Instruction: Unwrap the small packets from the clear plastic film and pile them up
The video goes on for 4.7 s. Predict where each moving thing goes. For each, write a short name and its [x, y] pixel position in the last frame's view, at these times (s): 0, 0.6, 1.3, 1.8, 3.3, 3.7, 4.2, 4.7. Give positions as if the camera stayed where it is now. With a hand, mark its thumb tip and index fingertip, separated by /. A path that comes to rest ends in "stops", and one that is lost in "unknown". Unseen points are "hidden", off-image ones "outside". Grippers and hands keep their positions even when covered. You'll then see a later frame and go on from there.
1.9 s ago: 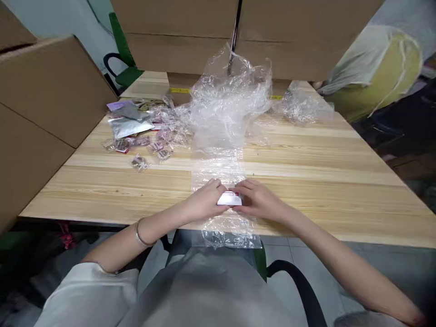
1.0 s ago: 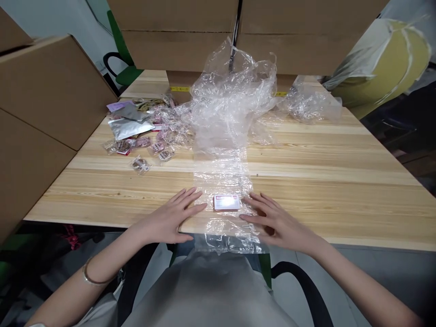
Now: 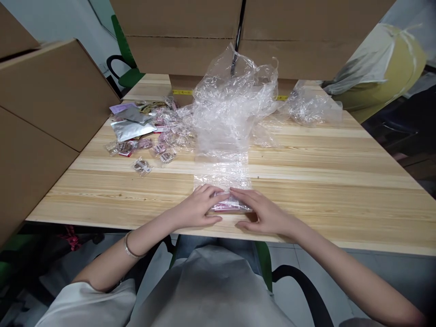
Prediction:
small white and pink box: [228, 202] [228, 212] [228, 197] [225, 204] [231, 176] [227, 174] [231, 167] [247, 164]
clear plastic film strip: [222, 182] [222, 184] [221, 177] [222, 182] [229, 171] [227, 172] [231, 167] [247, 165]
left hand: [221, 218]/[233, 197] [217, 219]/[231, 207] [220, 200]/[223, 192] [220, 213]/[224, 196] [223, 183]/[227, 170] [221, 180]/[219, 174] [223, 175]/[226, 157] [225, 159]/[231, 157]
right hand: [240, 222]/[229, 192] [239, 219]/[226, 206] [234, 198]/[231, 192] [229, 216]/[223, 199] [234, 170]/[236, 167] [233, 178]/[236, 175] [233, 167]/[235, 165] [240, 177]/[239, 165]

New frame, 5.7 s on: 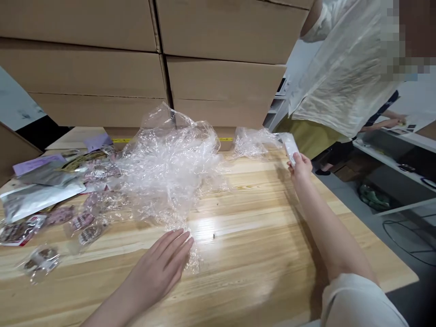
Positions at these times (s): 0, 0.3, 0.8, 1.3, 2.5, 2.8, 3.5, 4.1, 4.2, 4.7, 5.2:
small white and pink box: [291, 150] [273, 148] [281, 180] hidden [260, 151] stops
clear plastic film strip: [290, 147] [272, 146] [276, 180] hidden [260, 151] stops
smooth clear plastic film sheet: hidden hidden hidden hidden [204, 235] [180, 284] [135, 276] [145, 276] [145, 277] [143, 281] [174, 252]
small crumpled clear film wad: [255, 143] [255, 143] [235, 153] [239, 156] stops
left hand: [180, 258]/[196, 245] [181, 250]/[194, 235] [185, 253]/[194, 240] [184, 253]/[194, 238] [149, 228]/[177, 230] [105, 230]/[141, 252] outside/[58, 307] [93, 254]/[100, 261] [78, 253]/[81, 273] [48, 234]/[80, 245] [34, 243]/[12, 232]
right hand: [295, 153]/[297, 153] [278, 144]/[280, 144] [291, 179]/[282, 173] unknown

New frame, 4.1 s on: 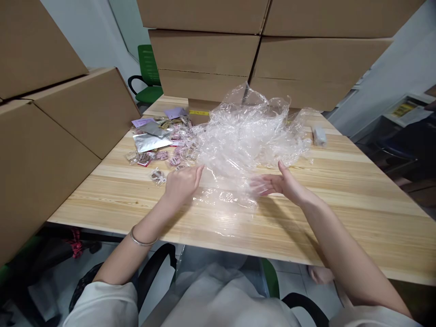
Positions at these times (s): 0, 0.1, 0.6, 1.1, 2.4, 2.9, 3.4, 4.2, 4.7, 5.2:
small white and pink box: hidden hidden hidden [146, 159] [176, 135] [233, 195] [237, 213] [239, 217] stops
smooth clear plastic film sheet: [223, 195] [223, 195] [221, 198] [230, 196] [232, 192] [234, 182] [235, 210] [235, 210] [235, 210] [235, 198]
left hand: [204, 168]/[200, 177] [201, 162]/[195, 177] [184, 149]/[189, 165] [150, 165]/[140, 156] [175, 146]/[171, 139] [227, 203]/[226, 193] [233, 219]/[237, 212] [195, 235]/[208, 208] [210, 259]/[225, 218] [223, 208]/[224, 212]
right hand: [277, 159]/[251, 182] [275, 168]/[257, 187] [247, 167]/[247, 164] [254, 163]/[259, 162] [257, 160]/[258, 161] [265, 133]/[261, 132] [249, 203]/[246, 183] [268, 262]/[256, 218] [251, 244]/[243, 218] [250, 208]/[252, 222]

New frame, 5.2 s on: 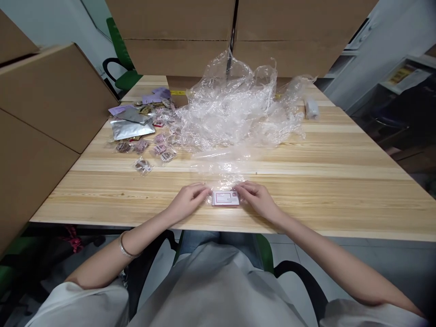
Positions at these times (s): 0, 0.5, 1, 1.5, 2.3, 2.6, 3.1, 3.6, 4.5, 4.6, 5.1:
small white and pink box: [225, 198] [226, 198] [226, 201] [223, 204] [224, 205] [224, 199] [224, 201] [222, 199] [224, 177] [221, 179] [220, 173]
smooth clear plastic film sheet: [221, 180] [224, 179] [224, 181] [222, 184] [219, 190] [220, 186] [213, 180] [212, 184] [218, 178] [216, 180] [220, 176]
left hand: [209, 192]/[212, 195] [225, 207]/[229, 192] [225, 208]/[228, 193] [221, 215]/[227, 199] [219, 215]/[223, 197] [221, 210]/[219, 196] [219, 211]/[219, 192] [220, 209]/[220, 195] [217, 180]/[225, 174] [219, 187]/[224, 174] [218, 182]/[214, 177]
right hand: [237, 188]/[240, 202] [237, 188]/[238, 189] [224, 210]/[224, 193] [227, 210]/[222, 198] [225, 219]/[220, 195] [224, 205]/[227, 203] [225, 214]/[220, 192] [227, 196]/[232, 203] [227, 182]/[226, 172] [228, 189]/[224, 176] [230, 182]/[221, 170]

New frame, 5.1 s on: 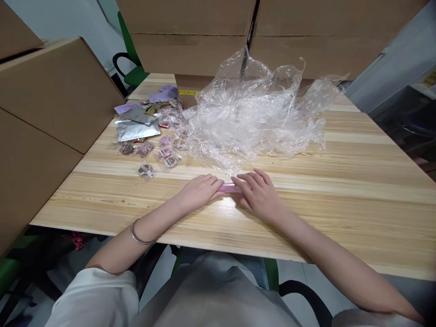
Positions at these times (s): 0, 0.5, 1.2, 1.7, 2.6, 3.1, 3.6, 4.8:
small white and pink box: [230, 188] [233, 191] [236, 188] [236, 187] [262, 176] [292, 164] [350, 124] [346, 99]
smooth clear plastic film sheet: [228, 188] [231, 191] [239, 193] [238, 190] [262, 181] [292, 165] [350, 124] [346, 99]
left hand: [226, 195]/[221, 188] [220, 193]/[229, 174] [227, 199]/[231, 163] [237, 189]/[233, 188] [258, 178]/[255, 173] [247, 171]/[247, 158] [223, 161]/[218, 157] [228, 165]/[226, 165]
right hand: [239, 196]/[229, 182] [234, 194]/[237, 191] [241, 188]/[241, 189] [240, 193]/[240, 187] [265, 178]/[257, 161] [295, 166]/[289, 161] [357, 114]/[358, 116] [336, 109]/[327, 113]

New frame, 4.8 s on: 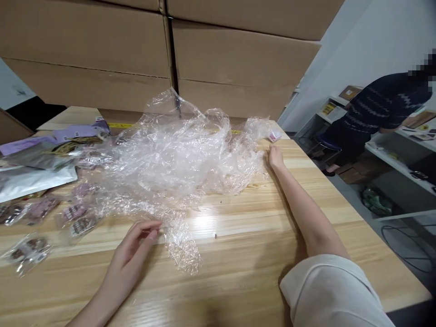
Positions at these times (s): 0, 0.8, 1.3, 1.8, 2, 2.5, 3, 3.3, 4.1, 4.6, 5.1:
small white and pink box: [274, 137] [288, 152] stops
smooth clear plastic film sheet: [274, 137] [292, 152] stops
wrinkled clear plastic film sheet: hidden [223, 178] [230, 199] [196, 234] [163, 268] [167, 245] outside outside [117, 307] [82, 312] [51, 313]
left hand: [157, 231]/[160, 225] [160, 240]/[167, 233] [161, 249]/[164, 234] [68, 265]/[146, 241] [107, 295]/[148, 244] [71, 262]/[115, 240] [106, 266]/[144, 252] [126, 269]/[148, 268] [44, 249]/[71, 231] outside unknown
right hand: [269, 143]/[265, 145] [228, 162]/[229, 161] [243, 161]/[240, 165] unknown

